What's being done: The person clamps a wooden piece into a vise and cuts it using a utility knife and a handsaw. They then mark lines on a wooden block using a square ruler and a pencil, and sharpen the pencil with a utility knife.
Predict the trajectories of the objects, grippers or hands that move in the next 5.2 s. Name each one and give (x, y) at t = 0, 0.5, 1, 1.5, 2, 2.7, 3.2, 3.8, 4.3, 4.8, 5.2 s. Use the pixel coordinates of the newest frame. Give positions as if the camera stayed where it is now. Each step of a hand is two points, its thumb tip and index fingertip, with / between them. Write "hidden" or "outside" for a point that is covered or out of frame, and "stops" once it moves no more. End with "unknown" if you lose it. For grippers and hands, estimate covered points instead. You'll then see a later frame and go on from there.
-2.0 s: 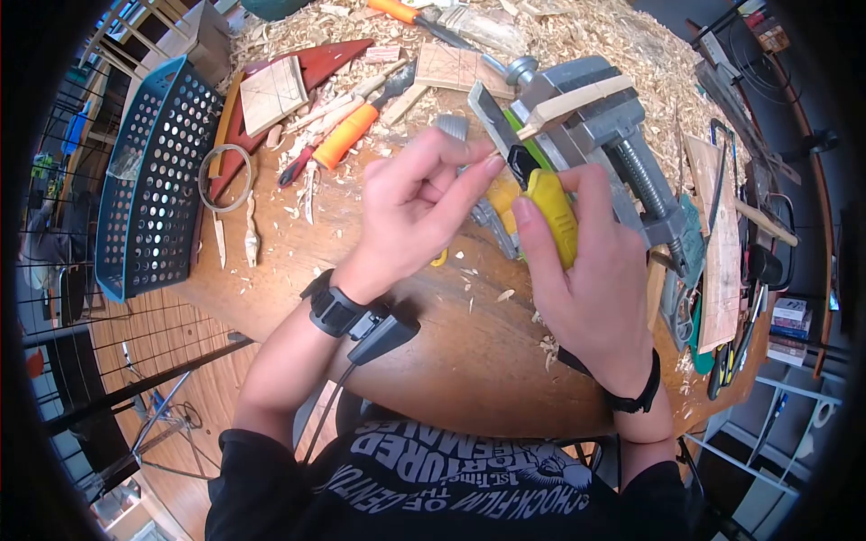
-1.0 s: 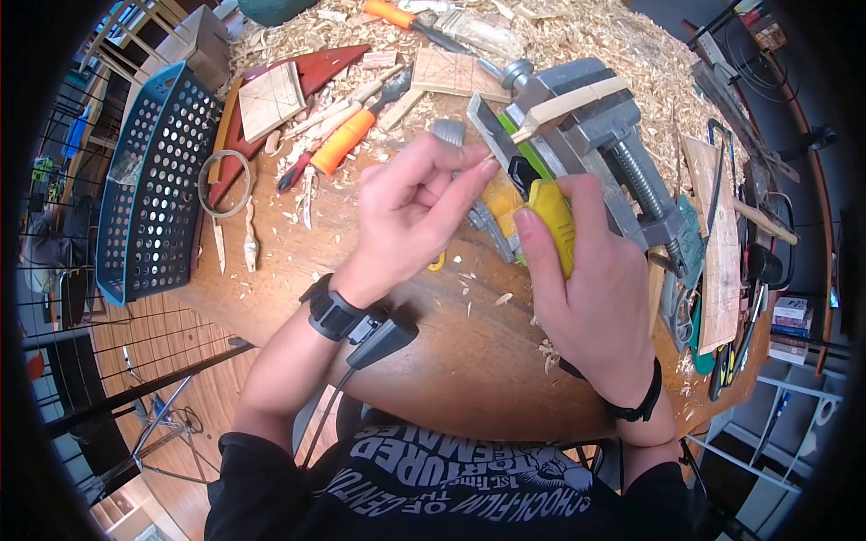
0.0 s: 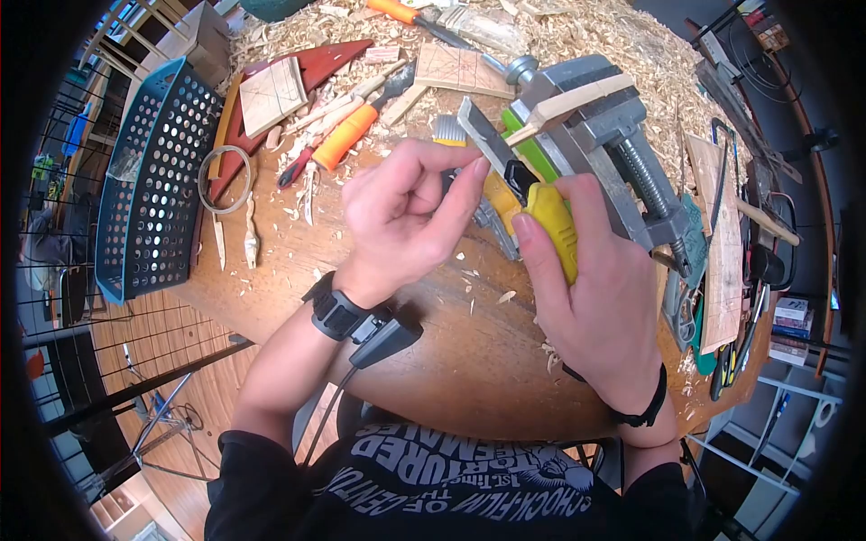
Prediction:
yellow utility knife: (543, 202) (555, 202) (542, 212) (542, 212) (542, 213) (548, 215) (565, 208) (553, 209) (559, 214) (565, 217) (560, 202)
right hand: (518, 227)/(555, 208) (537, 225)/(564, 202) (530, 238)/(554, 205) unknown

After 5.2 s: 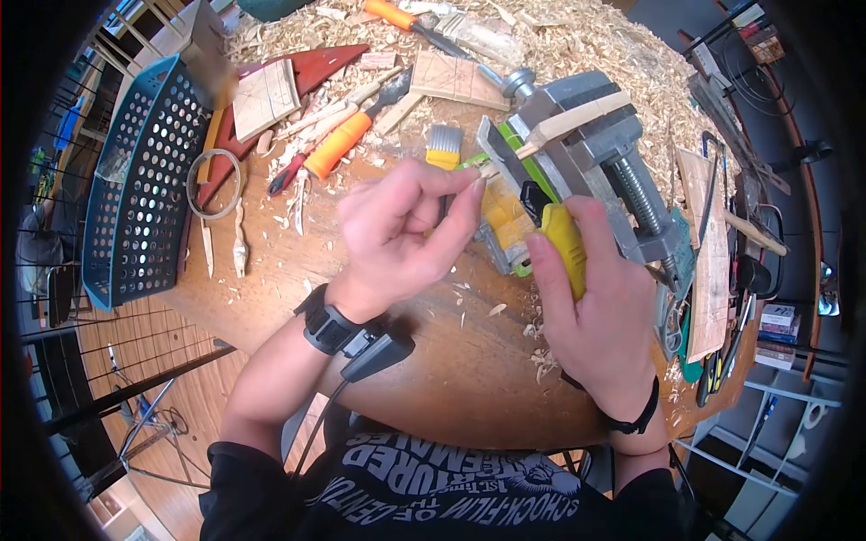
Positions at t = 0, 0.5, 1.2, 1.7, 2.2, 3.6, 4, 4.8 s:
yellow utility knife: (556, 220) (575, 224) (569, 221) (587, 231) (573, 223) (593, 234) (578, 228) (573, 213)
right hand: (531, 244)/(562, 220) (549, 242)/(580, 214) (549, 244)/(578, 223) (564, 252)/(591, 220) (553, 250)/(579, 216) (571, 256)/(598, 228) (559, 255)/(588, 230) (565, 248)/(582, 218)

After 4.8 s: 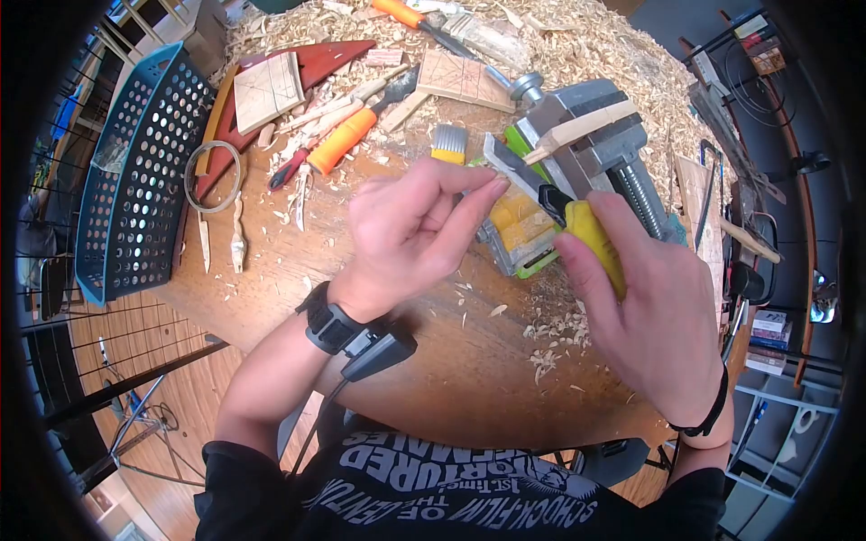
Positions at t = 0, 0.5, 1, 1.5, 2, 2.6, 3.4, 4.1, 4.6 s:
yellow utility knife: (580, 218) (595, 223) (607, 230) (569, 212) (577, 204) (599, 207) (606, 235) (640, 163) (528, 135)
right hand: (573, 252)/(589, 222) (589, 254)/(604, 221) (599, 262)/(610, 220) (565, 245)/(578, 211) (576, 241)/(593, 212) (600, 243)/(618, 211) (605, 268)/(617, 220) (586, 200)/(610, 170) (582, 156)/(563, 119)

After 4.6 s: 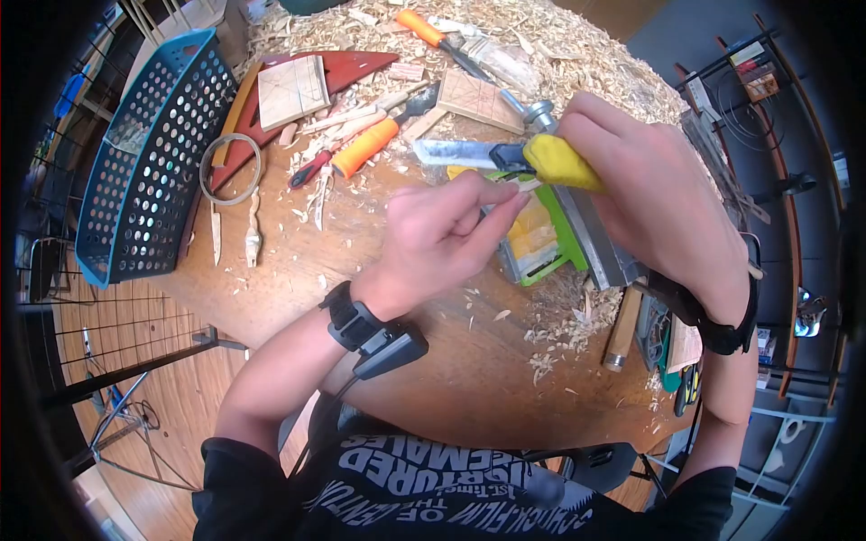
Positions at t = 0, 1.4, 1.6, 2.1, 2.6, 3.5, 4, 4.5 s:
yellow utility knife: (548, 157) (517, 151) (514, 133) (604, 111) (618, 234) (600, 238) (603, 248) (587, 220)
right hand: (591, 177)/(579, 146) (564, 166)/(562, 142) (556, 149)/(558, 126) (602, 150)/(615, 129) (626, 279)/(635, 214) (614, 284)/(601, 215) (611, 291)/(603, 226) (609, 270)/(590, 204)

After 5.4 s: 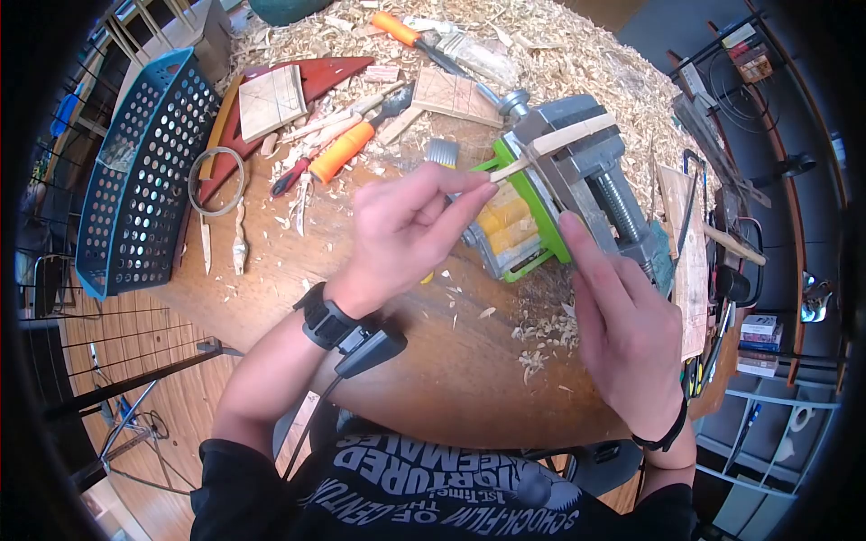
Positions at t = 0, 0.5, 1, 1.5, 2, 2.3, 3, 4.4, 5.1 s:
yellow utility knife: (568, 238) (565, 243) (583, 239) (574, 227) (573, 233) (574, 238) (569, 230) (561, 214) (569, 235)
left hand: (481, 191)/(478, 182) (481, 190)/(476, 183) (479, 190)/(475, 181) (480, 190)/(476, 181) (478, 193)/(478, 174) (477, 193)/(482, 170) (479, 195)/(493, 175) stops
right hand: (592, 298)/(565, 222) (590, 311)/(555, 240) (595, 285)/(583, 220) (589, 272)/(574, 205) (586, 287)/(574, 216) (591, 291)/(577, 218) (583, 280)/(570, 204) (579, 265)/(562, 190) (584, 286)/(573, 212)

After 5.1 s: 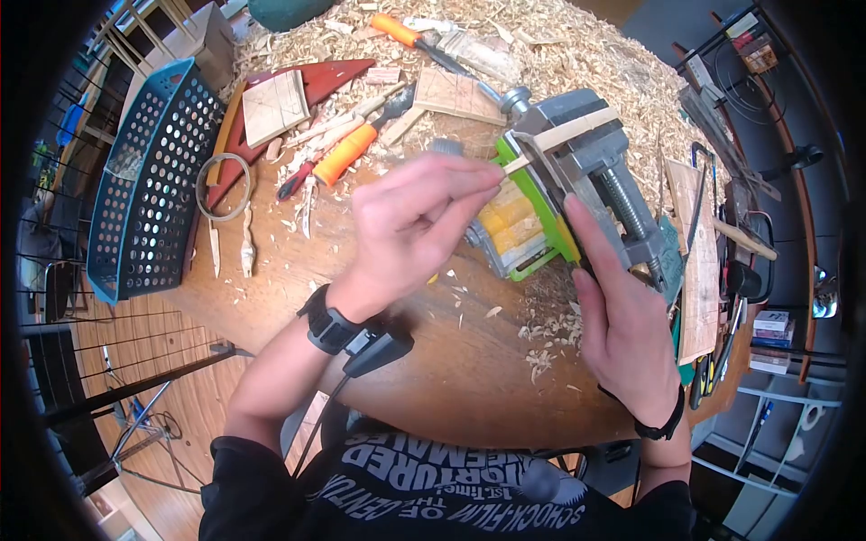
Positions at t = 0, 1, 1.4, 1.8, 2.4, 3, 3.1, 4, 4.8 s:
yellow utility knife: (571, 233) (562, 223) (582, 259) (578, 252) (574, 254) (556, 215) (555, 215) (542, 219) (555, 224)
left hand: (479, 193)/(494, 174) (478, 189)/(491, 173) (478, 187)/(490, 173) (478, 191)/(490, 175) (478, 192)/(492, 177) (478, 193)/(490, 172) (478, 191)/(490, 171) (464, 172)/(475, 156) (469, 170)/(468, 155)
right hand: (588, 284)/(575, 210) (582, 272)/(566, 195) (595, 308)/(584, 234) (595, 306)/(585, 226) (587, 302)/(581, 226) (572, 269)/(562, 184) (571, 270)/(560, 184) (541, 298)/(560, 196) (558, 297)/(562, 203)

